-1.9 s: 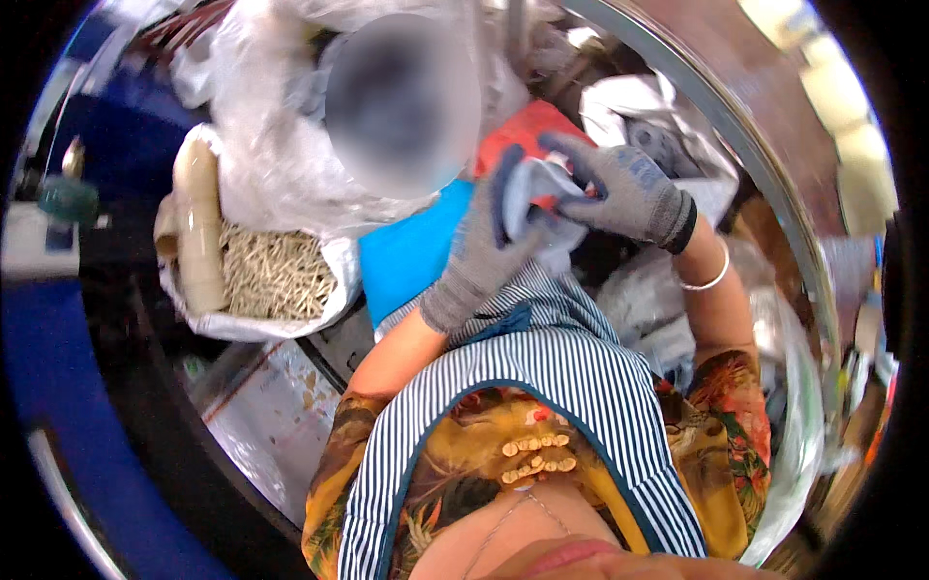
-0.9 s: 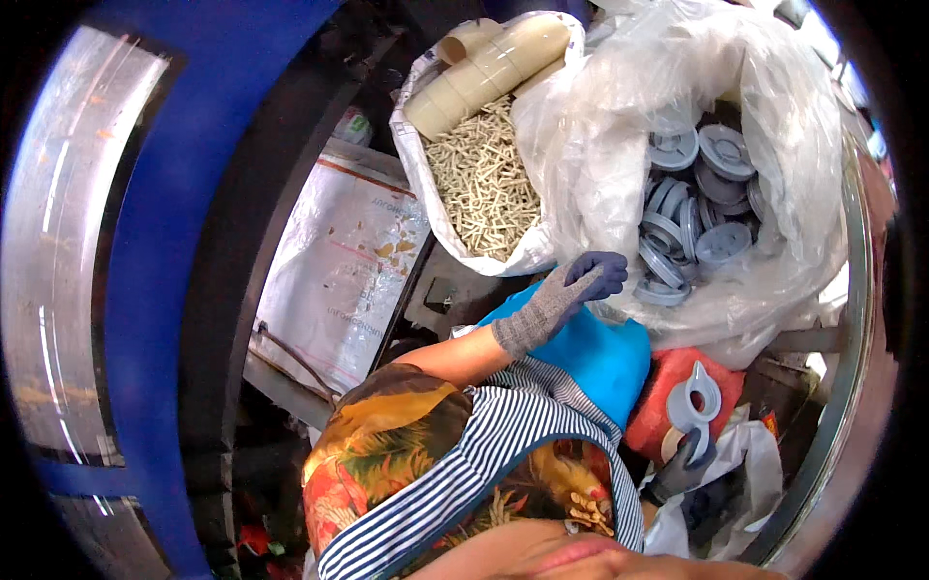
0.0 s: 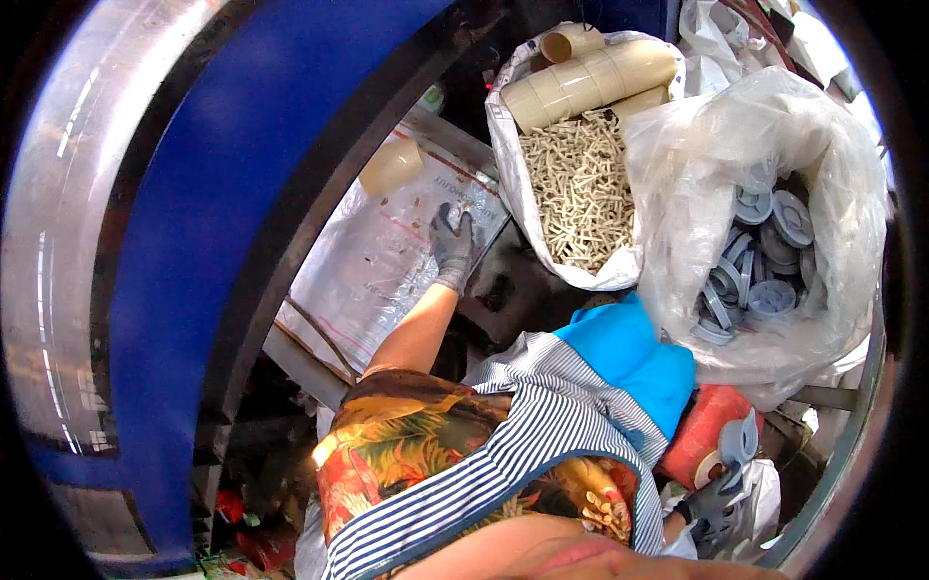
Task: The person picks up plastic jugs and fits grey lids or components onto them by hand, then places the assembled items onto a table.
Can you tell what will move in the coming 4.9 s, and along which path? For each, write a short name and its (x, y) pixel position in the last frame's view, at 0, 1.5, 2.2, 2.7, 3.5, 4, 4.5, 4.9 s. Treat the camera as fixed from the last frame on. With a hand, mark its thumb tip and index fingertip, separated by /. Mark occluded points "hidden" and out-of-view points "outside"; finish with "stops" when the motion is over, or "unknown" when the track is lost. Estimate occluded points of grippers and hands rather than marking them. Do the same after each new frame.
grey spout top with handle: (739, 442) (726, 439) (726, 439) (726, 439) (721, 386) (686, 348) stops
cream plastic jug body: (390, 167) (581, 261) (621, 367) (630, 363) (626, 402) (626, 390) (621, 392) (619, 394)
small cream plastic sprue: hidden (632, 205) (620, 358) hidden hidden hidden hidden hidden
left hand: (467, 216)/(444, 206) (515, 294)/(533, 257) (571, 398)/(602, 383) (641, 235)/(642, 195) (648, 360)/(670, 343) (664, 326)/(670, 351) (665, 321)/(667, 353) (664, 325)/(673, 341)
right hand: (730, 469)/(737, 469) (631, 374)/(701, 303) (604, 406)/(654, 335) (626, 413)/(675, 320) (734, 421)/(734, 405) (711, 374)/(703, 367) (706, 378)/(700, 366) (701, 375)/(697, 368)

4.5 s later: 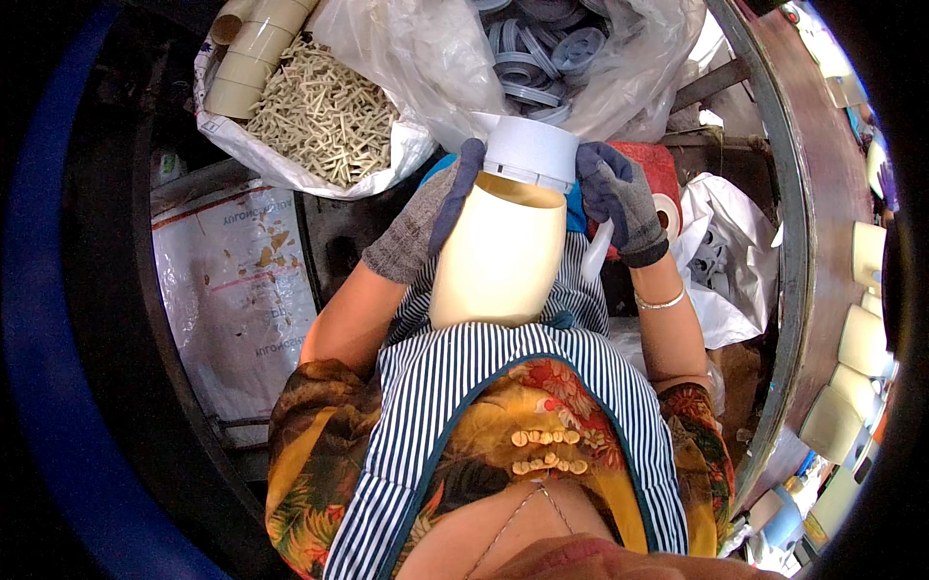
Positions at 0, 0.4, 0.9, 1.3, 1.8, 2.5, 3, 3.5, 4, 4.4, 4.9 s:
grey spout top with handle: (531, 154) (531, 155) (531, 170) (636, 84) (691, 171) (678, 160) (337, 155) (330, 175) (376, 210) (377, 250) (602, 211)
cream plastic jug body: (499, 254) (498, 254) (494, 258) (563, 178) (636, 195) (625, 170) (412, 110) (434, 129) (492, 176) (482, 207) (541, 202)
round cream and brown tapping block: (663, 216) (663, 216) (663, 216) (665, 214) (806, 232) (707, 247) (663, 233) stops
round grey jug base: hidden hidden hidden hidden hidden hidden hidden (567, 44) (612, 172) (601, 215) (692, 257)
left hand: (486, 143)/(524, 173) (491, 149)/(519, 157) (496, 211)/(523, 169) (578, 76)/(567, 45) (670, 211)/(678, 133) (738, 211)/(728, 158) (318, 148)/(314, 140) (353, 172)/(323, 152) (351, 149)/(385, 149) (356, 168)/(389, 172) (570, 244)/(588, 160)
right hand: (587, 161)/(571, 156) (580, 162)/(570, 161) (566, 176)/(565, 157) (642, 224)/(667, 204) (809, 249)/(815, 229) (717, 228)/(732, 223) (583, 72)/(578, 57) (567, 48)/(566, 26) (605, 186)/(605, 126) (595, 231)/(605, 169) (631, 246)/(658, 170)

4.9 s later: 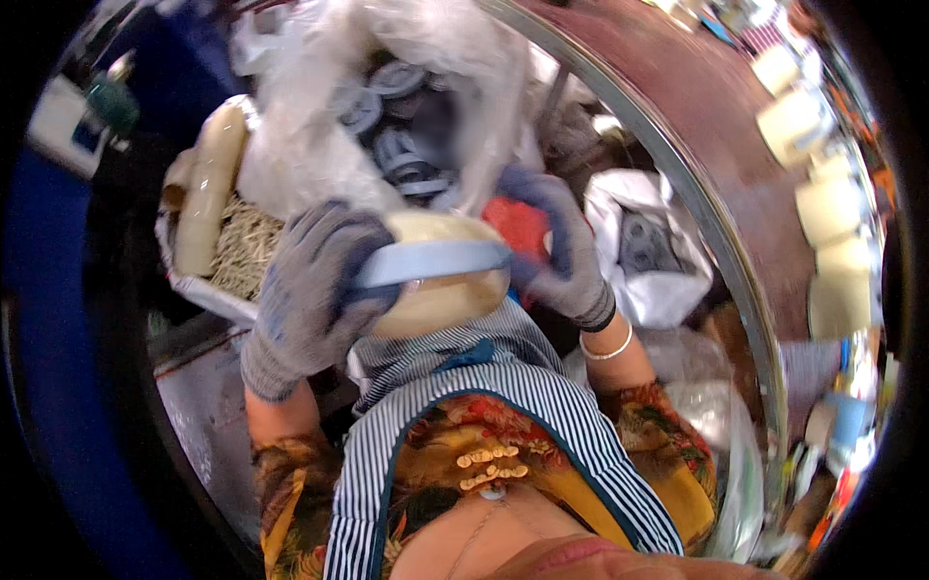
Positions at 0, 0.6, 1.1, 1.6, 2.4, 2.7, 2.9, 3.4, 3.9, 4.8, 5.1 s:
grey spout top with handle: (380, 268) hidden hidden hidden hidden (808, 108) stops
cream plastic jug body: (436, 275) hidden hidden (787, 130) stops
grey spout top with handle: hidden hidden hidden hidden (535, 299) (437, 251) (479, 216) (570, 220) stops
left hand: (397, 298)/(388, 237) (507, 239)/(514, 212) (418, 257)/(419, 242) (408, 272)/(410, 256) (526, 289)/(518, 238) (449, 274)/(425, 227) (408, 237)/(395, 213) (390, 248)/(377, 229) (392, 247)/(379, 237) (399, 247)/(389, 240) (407, 244)/(397, 236)
right hand: (495, 277)/(491, 206) (803, 181)/(833, 177) (637, 458)/(650, 428) (622, 449)/(630, 437) (565, 280)/(549, 257) (494, 287)/(496, 245) (520, 263)/(529, 223) (577, 244)/(597, 231) (580, 251)/(595, 237) stops

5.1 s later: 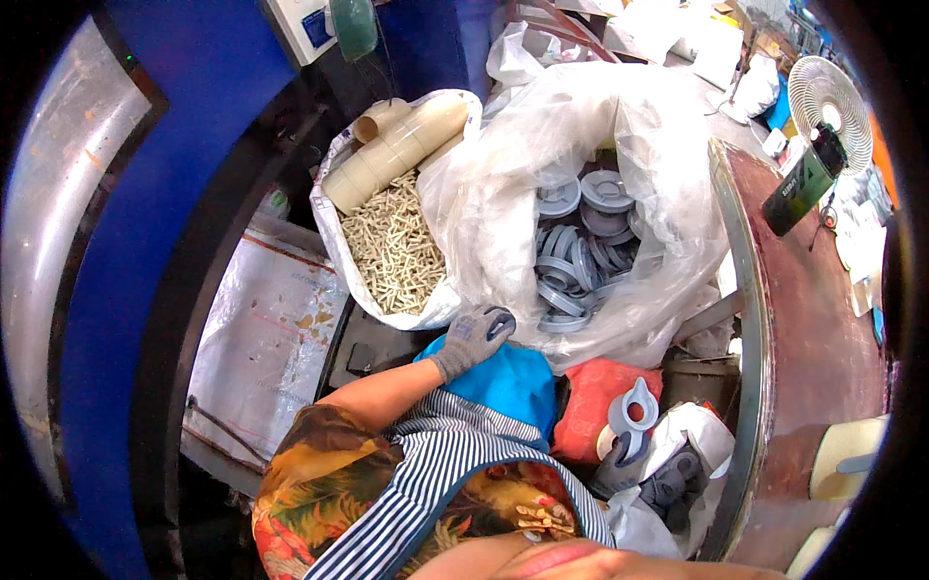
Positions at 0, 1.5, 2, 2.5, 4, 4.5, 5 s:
grey spout top with handle: (636, 413) (671, 426) (669, 410) hidden (617, 390) (553, 349) (521, 334)
cream plastic jug body: hidden (297, 268) (318, 302) (322, 296) (454, 381) (475, 397) (481, 402)
left hand: (508, 331)/(507, 317) (283, 290)/(256, 299) (295, 274)/(280, 288) (332, 345)/(309, 324) (470, 334)/(491, 323) (493, 366)/(507, 340) (497, 338)/(508, 342)
right hand: (627, 437)/(643, 434) (663, 439)/(671, 439) (667, 431)/(671, 429) (554, 417)/(608, 363) (540, 405)/(576, 363) (602, 363)/(590, 362) (563, 337)/(552, 355)

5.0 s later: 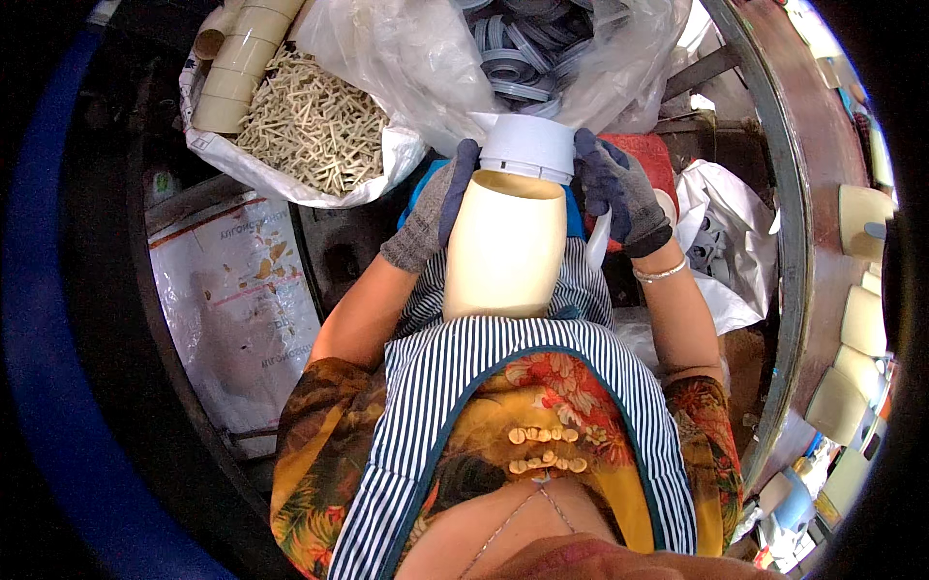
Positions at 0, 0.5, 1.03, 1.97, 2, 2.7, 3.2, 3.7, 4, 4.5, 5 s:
round cream and brown tapping block: (662, 207) (662, 207) (662, 207) (733, 249) (744, 250) (753, 158) (665, 217) stops
grey spout top with handle: (528, 148) (522, 154) (526, 163) (705, 166) (700, 172) (693, 172) (678, 142) (297, 231) (310, 193) (363, 199) (477, 213)
cream plastic jug body: (505, 246) (505, 248) (505, 254) (652, 198) (650, 203) (649, 200) (626, 182) (364, 154) (386, 123) (484, 162) (563, 197)
round grey jug base: hidden hidden hidden hidden hidden hidden hidden (527, 58) (517, 73) (586, 132) (660, 214)
left hand: (490, 165)/(500, 164) (483, 145)/(504, 149) (499, 197)/(522, 151) (671, 195)/(684, 118) (671, 202)/(685, 126) (657, 206)/(667, 129) (646, 155)/(638, 110) (256, 209)/(276, 191) (281, 169)/(298, 153) (336, 148)/(373, 149) (401, 123)/(439, 142)
right hand: (583, 135)/(573, 160) (573, 150)/(567, 159) (565, 162)/(571, 157) (721, 239)/(743, 229) (732, 242)/(757, 232) (760, 146)/(766, 130) (643, 221)/(666, 201) (520, 46)/(532, 39) (526, 63)/(533, 57) (599, 154)/(585, 92) (655, 247)/(664, 167)

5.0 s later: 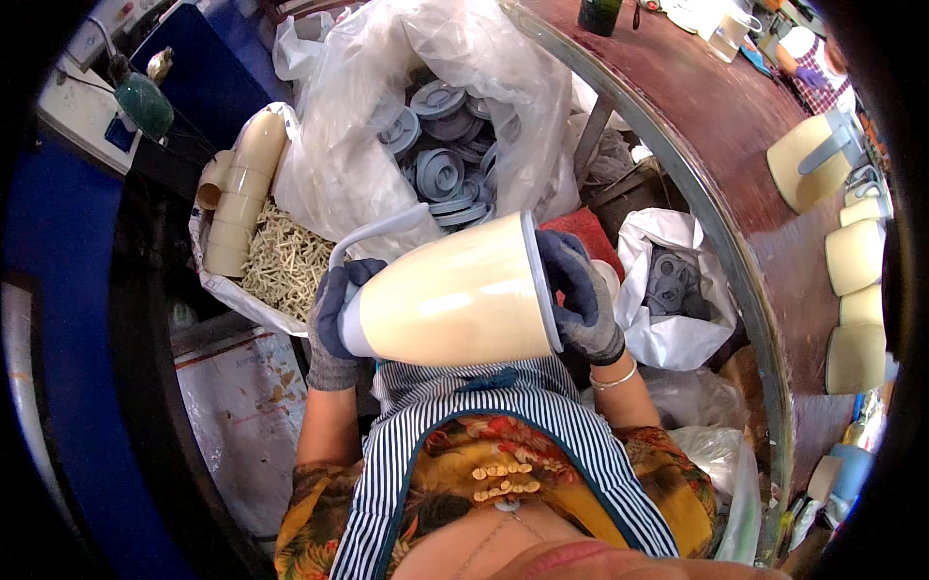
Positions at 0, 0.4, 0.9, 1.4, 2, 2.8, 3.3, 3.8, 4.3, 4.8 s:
grey spout top with handle: (356, 322) (350, 345) (482, 344) (864, 196) hidden hidden hidden hidden hidden hidden
cream plastic jug body: (453, 297) (457, 308) (501, 353) (802, 215) (861, 263) stops
grey spout top with handle: hidden hidden hidden hidden hidden hidden (679, 438) (505, 273) (495, 273) (626, 206)
left hand: (334, 271)/(363, 279) (326, 282)/(355, 281) (453, 357)/(456, 291) (453, 238)/(451, 218) (443, 249)/(441, 238) (450, 252)/(447, 246) (477, 262)/(476, 240) (526, 310)/(489, 231) (465, 258)/(488, 242) (476, 251)/(481, 226)
right hand: (543, 312)/(537, 243) (534, 301)/(537, 254) (542, 325)/(545, 258) (852, 235)/(856, 230) (618, 407)/(625, 396) (687, 484)/(699, 486) (674, 448)/(697, 428) (554, 291)/(550, 267) (536, 307)/(543, 281) (650, 227)/(670, 223)

